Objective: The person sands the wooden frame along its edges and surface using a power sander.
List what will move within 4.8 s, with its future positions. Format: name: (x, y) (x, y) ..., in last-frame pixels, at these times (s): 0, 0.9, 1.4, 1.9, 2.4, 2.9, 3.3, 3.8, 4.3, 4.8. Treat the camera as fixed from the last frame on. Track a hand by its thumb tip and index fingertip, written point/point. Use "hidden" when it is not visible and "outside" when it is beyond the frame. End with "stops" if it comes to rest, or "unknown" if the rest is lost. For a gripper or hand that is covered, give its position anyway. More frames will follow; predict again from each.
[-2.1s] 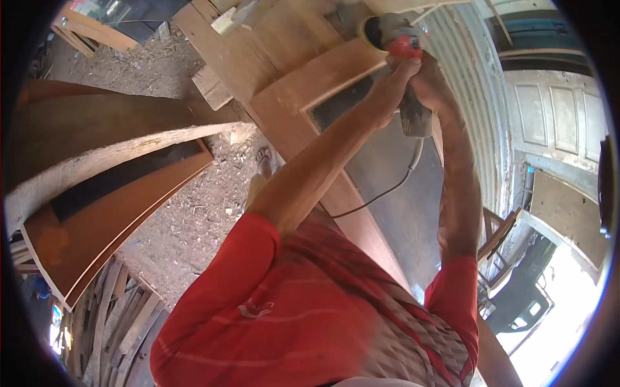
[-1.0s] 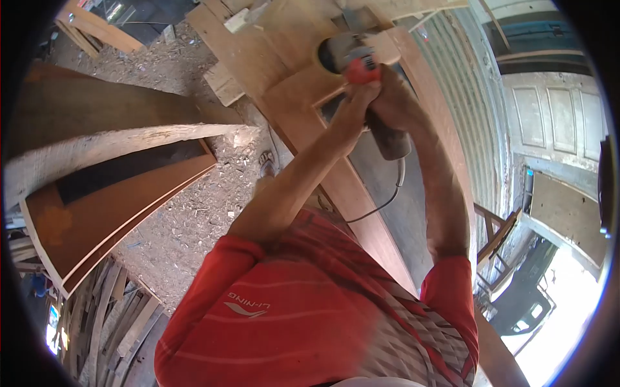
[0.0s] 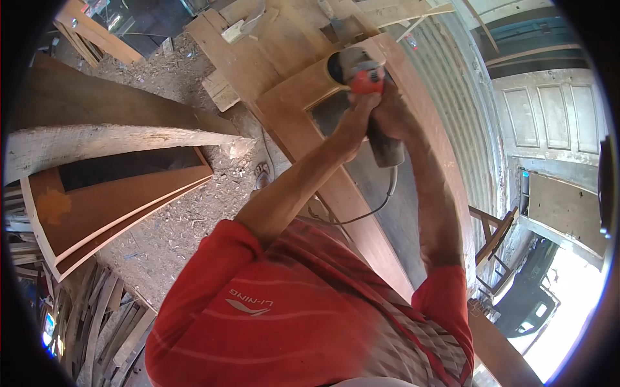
red and grey corded power sander: (369, 90) (362, 78) (381, 66) (329, 98) (396, 69) (369, 86) (350, 107) (392, 68) (355, 84) (411, 67)
left hand: (374, 95)/(382, 98) (362, 84)/(370, 85) (388, 65)/(399, 72) (336, 97)/(353, 90) (401, 69)/(409, 76) (381, 83)/(395, 86) (354, 111)/(367, 107) (396, 66)/(407, 75) (361, 94)/(363, 87) (414, 68)/(417, 79)
right hand: (349, 98)/(366, 95) (339, 89)/(349, 76) (372, 68)/(378, 68) (331, 99)/(344, 84) (389, 68)/(396, 65) (357, 94)/(368, 75) (340, 116)/(357, 95) (380, 71)/(384, 70) (353, 89)/(361, 73) (404, 72)/(404, 77)

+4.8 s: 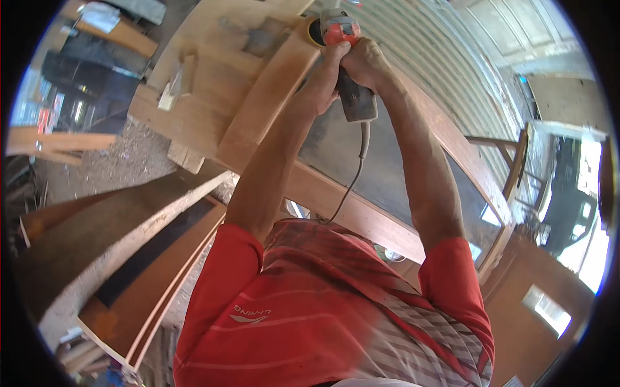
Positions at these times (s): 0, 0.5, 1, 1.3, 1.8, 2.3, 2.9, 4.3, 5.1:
red and grey corded power sander: (343, 45) (461, 144) (460, 135) (418, 99) (487, 189) (440, 134) (459, 157) (319, 35) (406, 83)
left hand: (345, 46)/(358, 52) (469, 152)/(460, 157) (469, 140)/(460, 144) (427, 98)/(429, 109) (495, 196)/(483, 199) (448, 137)/(445, 144) (468, 159)/(462, 171) (312, 27)/(332, 40) (411, 77)/(409, 94)
right hand: (337, 55)/(342, 57) (459, 144)/(454, 146) (453, 136)/(450, 140) (415, 101)/(417, 111) (486, 186)/(478, 189) (429, 133)/(430, 137) (453, 152)/(450, 153) (314, 36)/(329, 51) (393, 82)/(398, 86)

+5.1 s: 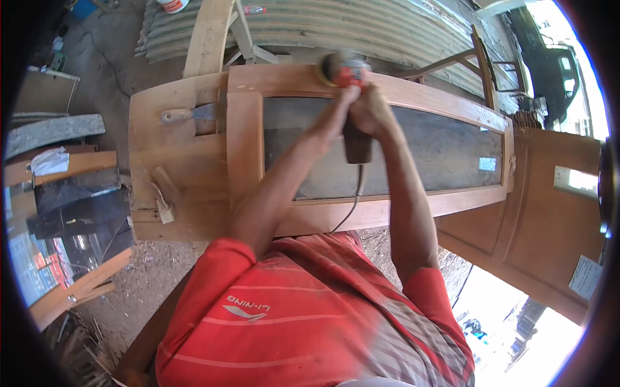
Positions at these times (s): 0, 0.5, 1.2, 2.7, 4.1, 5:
red and grey corded power sander: (353, 85) (315, 88) (273, 100) (500, 130) (462, 113) (495, 137)
left hand: (355, 84)/(360, 89) (205, 107)/(204, 102) (126, 145)/(129, 136) (274, 74)/(239, 64) (268, 65)/(236, 64) (273, 121)/(235, 112)
right hand: (342, 92)/(347, 88) (300, 94)/(312, 94) (262, 111)/(266, 99) (498, 128)/(494, 130) (455, 110)/(453, 114) (492, 136)/(489, 138)

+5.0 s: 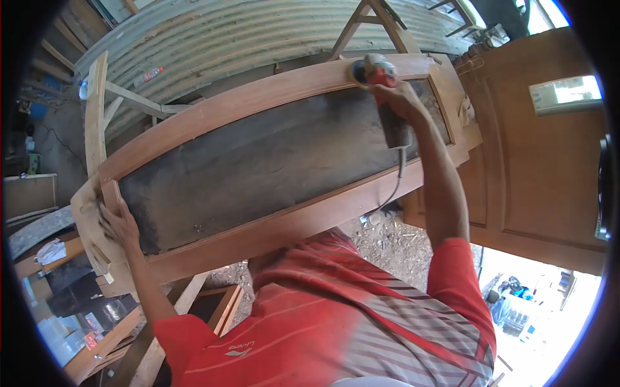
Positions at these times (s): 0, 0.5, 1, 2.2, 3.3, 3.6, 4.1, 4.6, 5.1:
red and grey corded power sander: (384, 87) (419, 86) (393, 82) (435, 78) (439, 72) (436, 68) (449, 68) (414, 72) (454, 79)
left hand: (121, 200)/(99, 204) (130, 215)/(110, 228) (125, 221)/(114, 231) (185, 219)/(159, 224) (186, 215)/(164, 219) stops
right hand: (373, 89)/(379, 94) (412, 88)/(413, 92) (383, 81)/(385, 82) (427, 77)/(429, 81) (436, 69)/(436, 71) (428, 66)/(426, 63) (442, 62)/(440, 62) (410, 76)/(408, 72) (448, 80)/(449, 84)

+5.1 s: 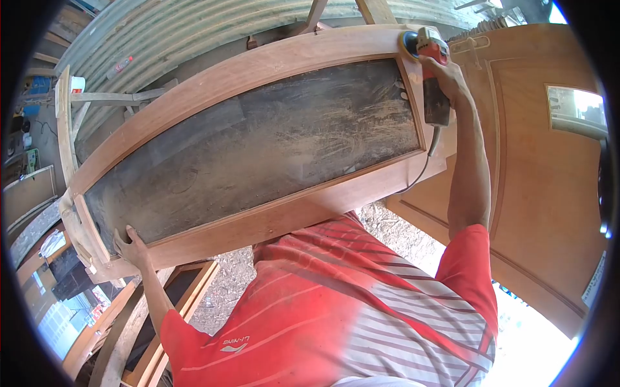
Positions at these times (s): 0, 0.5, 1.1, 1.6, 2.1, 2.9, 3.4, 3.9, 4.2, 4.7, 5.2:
red and grey corded power sander: (433, 62) (405, 62) (313, 75) (368, 68) (210, 112) (206, 99) (429, 63) (444, 69) (447, 72) (432, 46) (418, 46)
right hand: (421, 63)/(426, 68) (391, 60)/(398, 63) (290, 87)/(307, 84) (349, 67)/(359, 71) (200, 128)/(217, 120) (194, 114)/(215, 107) (417, 61)/(424, 65) (434, 69)/(435, 73) (437, 69)/(436, 75) (421, 41)/(423, 50) (408, 44)/(412, 49)

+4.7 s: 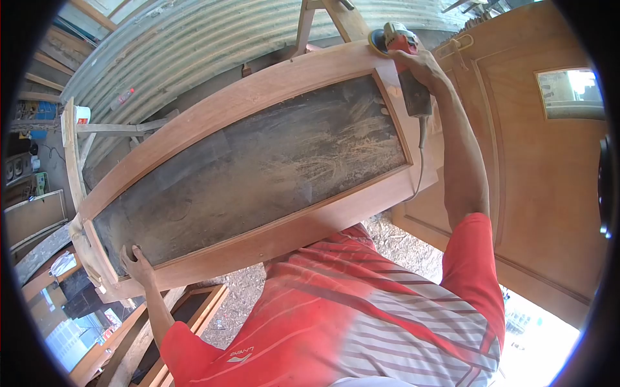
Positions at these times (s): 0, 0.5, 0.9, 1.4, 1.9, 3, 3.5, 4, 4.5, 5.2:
red and grey corded power sander: (405, 55) (389, 59) (347, 76) (363, 64) (379, 70) (186, 148) (276, 101) (122, 183) (177, 136) (400, 73)
left hand: (133, 247)/(122, 246) (133, 246)/(123, 247) (133, 248)/(124, 248) (133, 248)/(123, 249) (133, 249)/(123, 249) (135, 248)/(120, 245) (125, 261)/(111, 254) (121, 262)/(110, 255) (120, 261)/(113, 256) (171, 260)/(159, 255)
right hand: (391, 52)/(397, 61) (377, 58)/(384, 63) (336, 84)/(347, 83) (346, 64)/(356, 65) (363, 66)/(376, 74) (175, 160)/(195, 156) (259, 101)/(276, 102) (120, 196)/(132, 187) (163, 149)/(187, 141) (387, 76)/(392, 79)

